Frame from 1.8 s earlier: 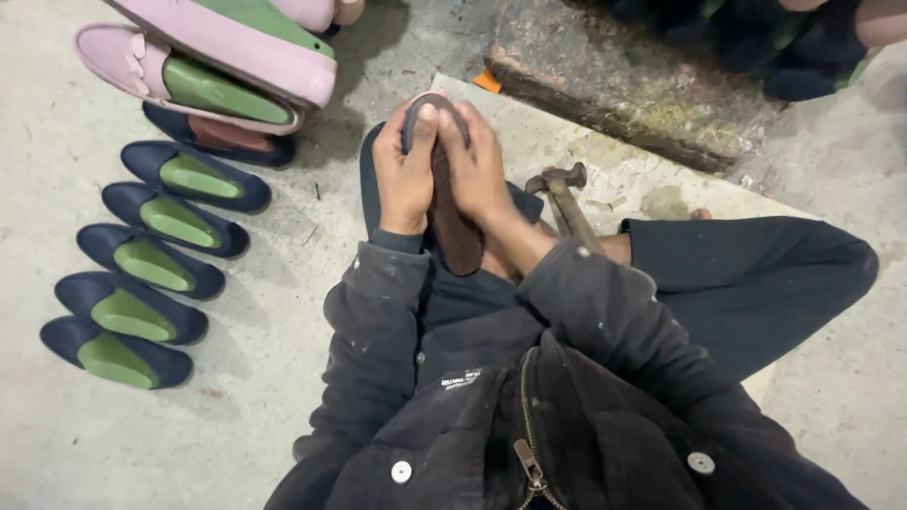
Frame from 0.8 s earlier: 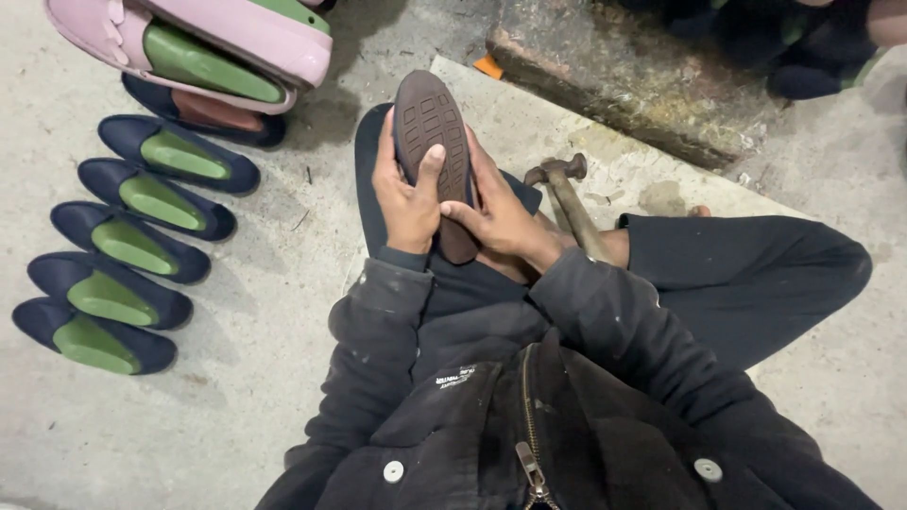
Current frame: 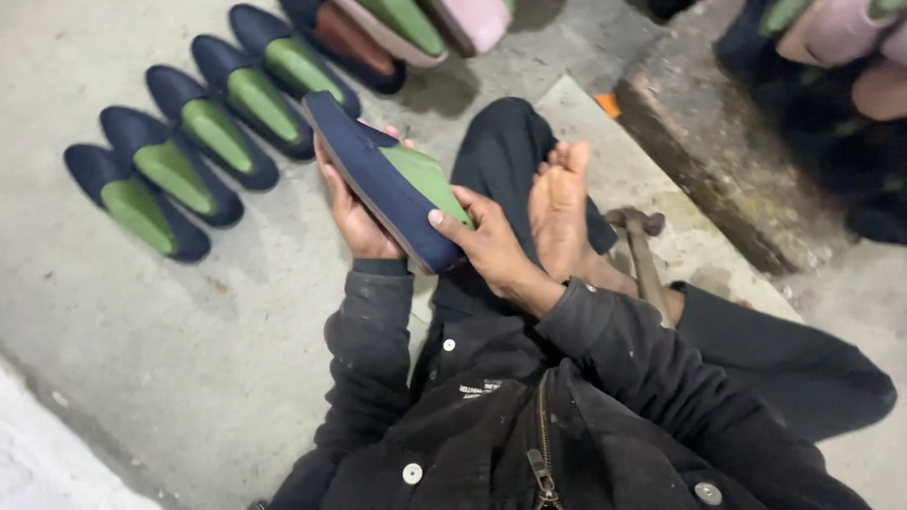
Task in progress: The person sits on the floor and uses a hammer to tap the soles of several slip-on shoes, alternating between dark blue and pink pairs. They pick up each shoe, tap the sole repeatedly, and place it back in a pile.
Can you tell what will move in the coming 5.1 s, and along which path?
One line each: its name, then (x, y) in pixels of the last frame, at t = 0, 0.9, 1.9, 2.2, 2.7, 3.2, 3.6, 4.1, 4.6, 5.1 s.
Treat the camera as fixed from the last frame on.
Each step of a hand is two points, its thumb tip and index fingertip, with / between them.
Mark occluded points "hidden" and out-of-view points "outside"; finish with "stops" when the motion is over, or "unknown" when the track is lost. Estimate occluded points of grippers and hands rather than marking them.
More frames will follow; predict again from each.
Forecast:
navy loafer on green last: (385, 181) (246, 66) (271, 77) stops
pink loafer on green last: (471, 20) (471, 20) outside outside outside outside stops
left hand: (321, 160)/(315, 129) (252, 101)/(224, 80) outside outside outside (521, 116)/(498, 77) (824, 275)/(847, 248) outside outside outside
right hand: (432, 209)/(430, 179) (296, 103)/(302, 96) (459, 9)/outside outside outside (592, 83)/(563, 78) (835, 278)/(814, 249) outside outside outside

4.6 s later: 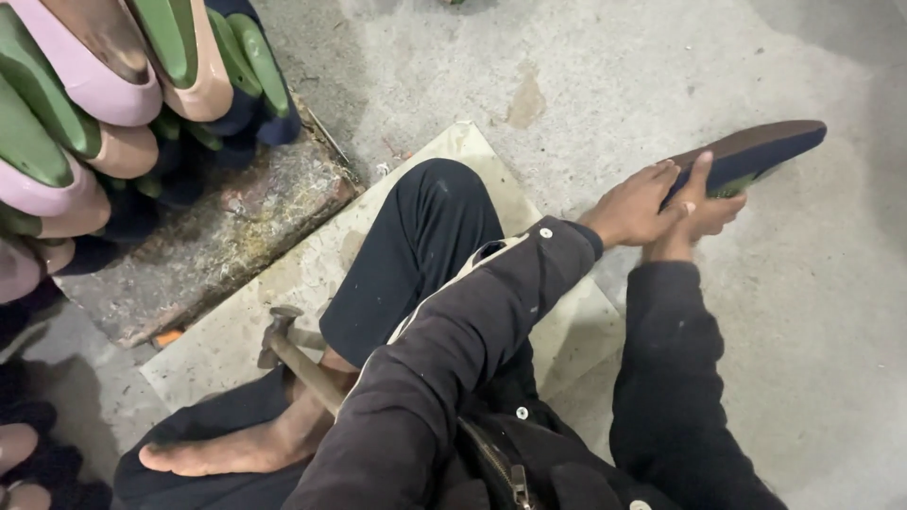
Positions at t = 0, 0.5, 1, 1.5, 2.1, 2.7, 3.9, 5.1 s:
navy loafer on green last: (740, 160) (615, 142) (211, 352) (286, 495) (285, 500) outside (267, 498) outside
wooden-handled hammer: (303, 366) (303, 366) (301, 355) (299, 344) (318, 467) (319, 477) (262, 441) outside
left hand: (690, 213)/(677, 168) (609, 159)/(593, 114) (103, 356)/(65, 307) (188, 475)/(194, 445) (199, 467)/(214, 465) (187, 475)/(205, 475) (177, 465)/(209, 458) outside
right hand: (710, 154)/(748, 190) (599, 178)/(597, 173) (265, 377)/(239, 345) (265, 379)/(234, 313) outside outside (188, 488)/(174, 484) outside

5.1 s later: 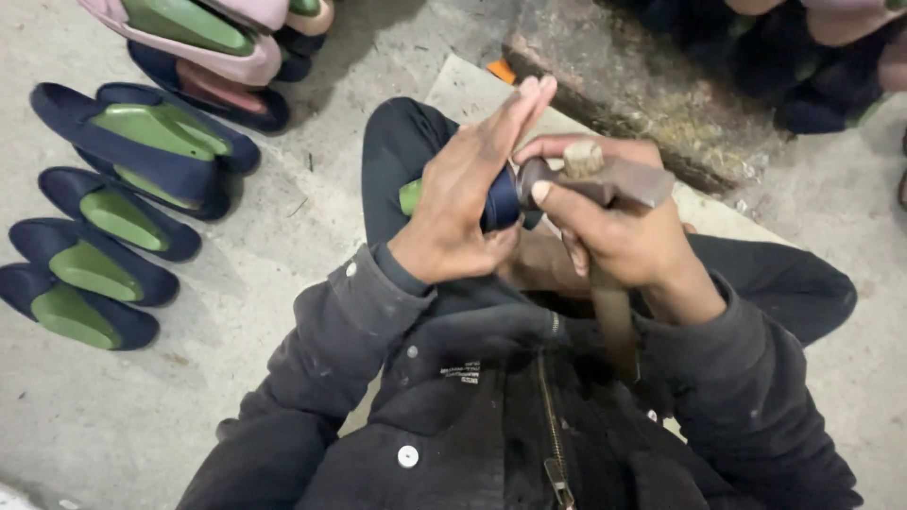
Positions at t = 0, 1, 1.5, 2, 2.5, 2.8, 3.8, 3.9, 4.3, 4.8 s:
navy loafer on green last: (482, 201) (459, 254) (451, 249) (445, 235) (460, 245) (464, 251) (407, 161) (427, 165) (503, 243) (471, 196)
wooden-handled hammer: (604, 234) (567, 298) (546, 252) (519, 208) (534, 222) (529, 254) (502, 193) (530, 191) (623, 220) (578, 216)
left hand: (525, 190)/(527, 109) (488, 286)/(494, 275) (486, 299)/(493, 287) (489, 271)/(493, 260) (484, 303)/(492, 257) (428, 186)/(410, 162) (430, 143)/(400, 100) (462, 160)/(428, 112) (535, 258)/(514, 224) (501, 206)/(507, 174)
right hand: (533, 184)/(518, 161) (517, 285)/(503, 266) (481, 237)/(494, 237) (453, 197)/(469, 195) (469, 204)/(479, 187) (488, 209)/(481, 205) (456, 157)/(447, 95) (480, 166)/(469, 108) (562, 257)/(557, 221) (550, 221)/(558, 191)

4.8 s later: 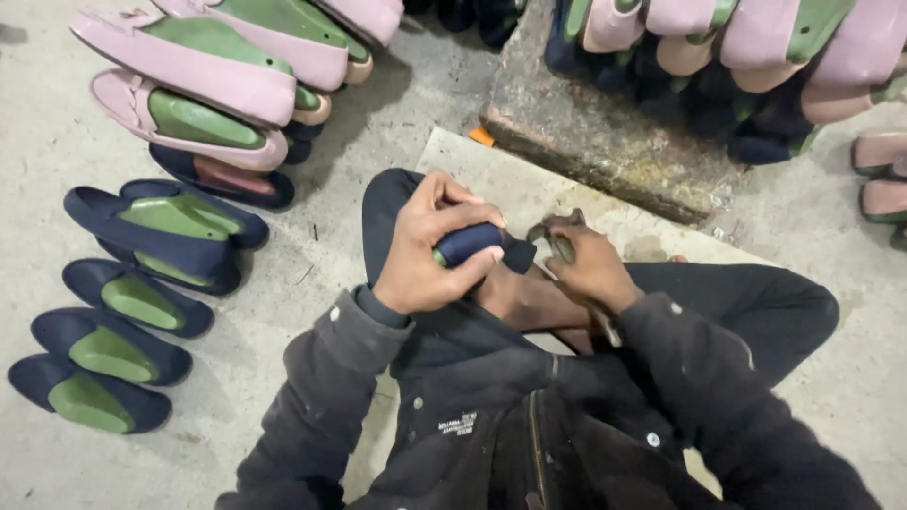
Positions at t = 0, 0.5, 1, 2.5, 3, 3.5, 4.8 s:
navy loafer on green last: (471, 245) (480, 277) (440, 220) (448, 234) (446, 221) (433, 214) (446, 232)
wooden-handled hammer: (570, 255) (578, 274) stops
left hand: (498, 251)/(500, 223) (476, 266)/(477, 187) (426, 161)/(411, 144) (425, 159)/(415, 135) (394, 144)/(425, 156) (375, 150)/(404, 162) (400, 131)/(422, 170)
right hand: (545, 263)/(549, 235) (522, 203)/(458, 196) (446, 166)/(437, 151) (417, 303)/(437, 244) (380, 307)/(412, 194) (364, 219)/(389, 136) (416, 135)/(439, 183)

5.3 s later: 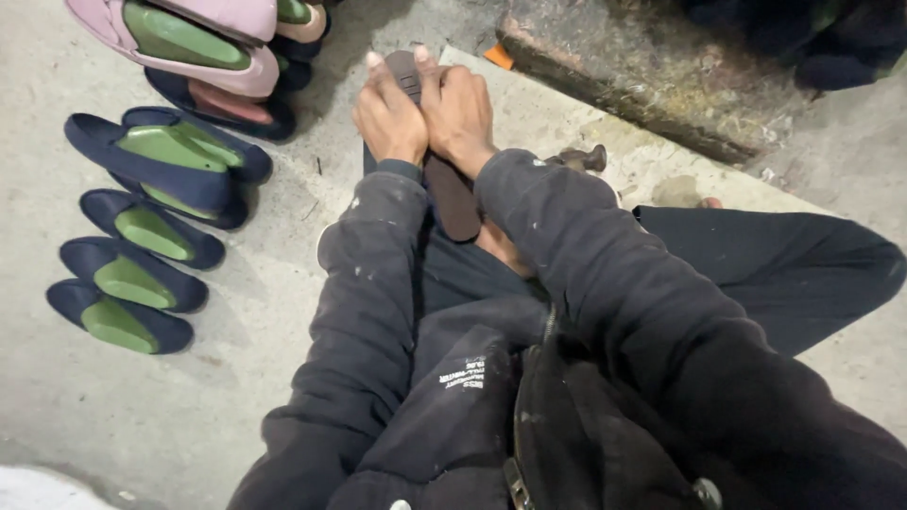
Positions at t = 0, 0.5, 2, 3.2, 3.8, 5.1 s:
navy loafer on green last: (434, 149) (392, 164) (120, 201) (124, 209) stops
left hand: (374, 56)/(406, 82) (320, 95)/(366, 118) (132, 214)/(78, 212) outside outside (545, 66)/(551, 42)
right hand: (417, 51)/(441, 110) (387, 181)/(396, 124) (154, 229)/(162, 199) outside outside (557, 45)/(545, 40)

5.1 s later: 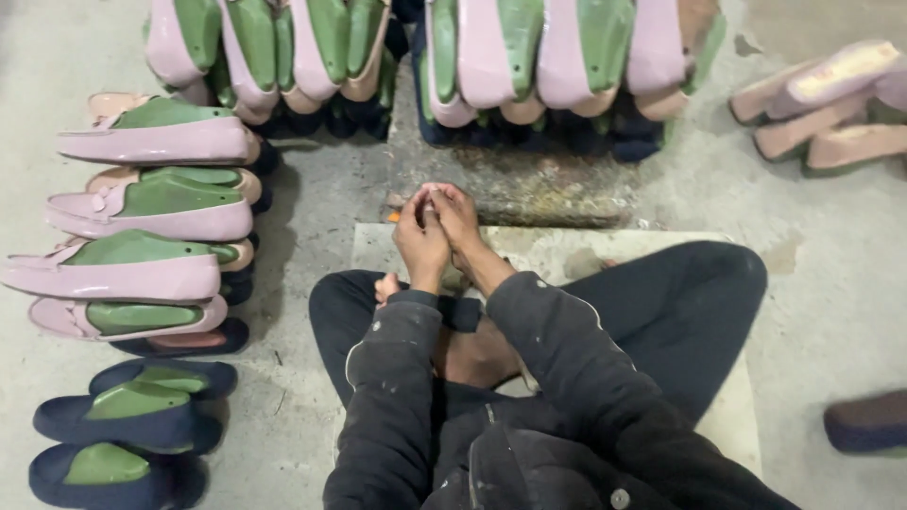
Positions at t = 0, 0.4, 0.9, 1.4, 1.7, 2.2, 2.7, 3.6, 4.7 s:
navy loafer on green last: (869, 424) (869, 424) (869, 424) (869, 424) (869, 424) (876, 398) (862, 378) (438, 422) (464, 419)
wooden-handled hammer: (495, 288) (495, 288) (495, 288) (495, 288) (495, 288) (495, 288) (495, 288) (499, 312) (542, 441)
left hand: (428, 208)/(424, 190) (461, 209)/(456, 192) (737, 221)/(763, 198) (818, 283)/(843, 267) (838, 357)/(854, 350) (906, 425)/(875, 405) outside/(877, 355) (385, 349)/(396, 326) (432, 341)/(429, 353)
right hand: (432, 188)/(423, 187) (470, 182)/(462, 178) (749, 206)/(740, 197) (832, 274)/(824, 262) (848, 337)/(845, 332) (855, 412)/(885, 443) (872, 384)/(856, 381) (467, 308)/(490, 245) (518, 460)/(484, 426)

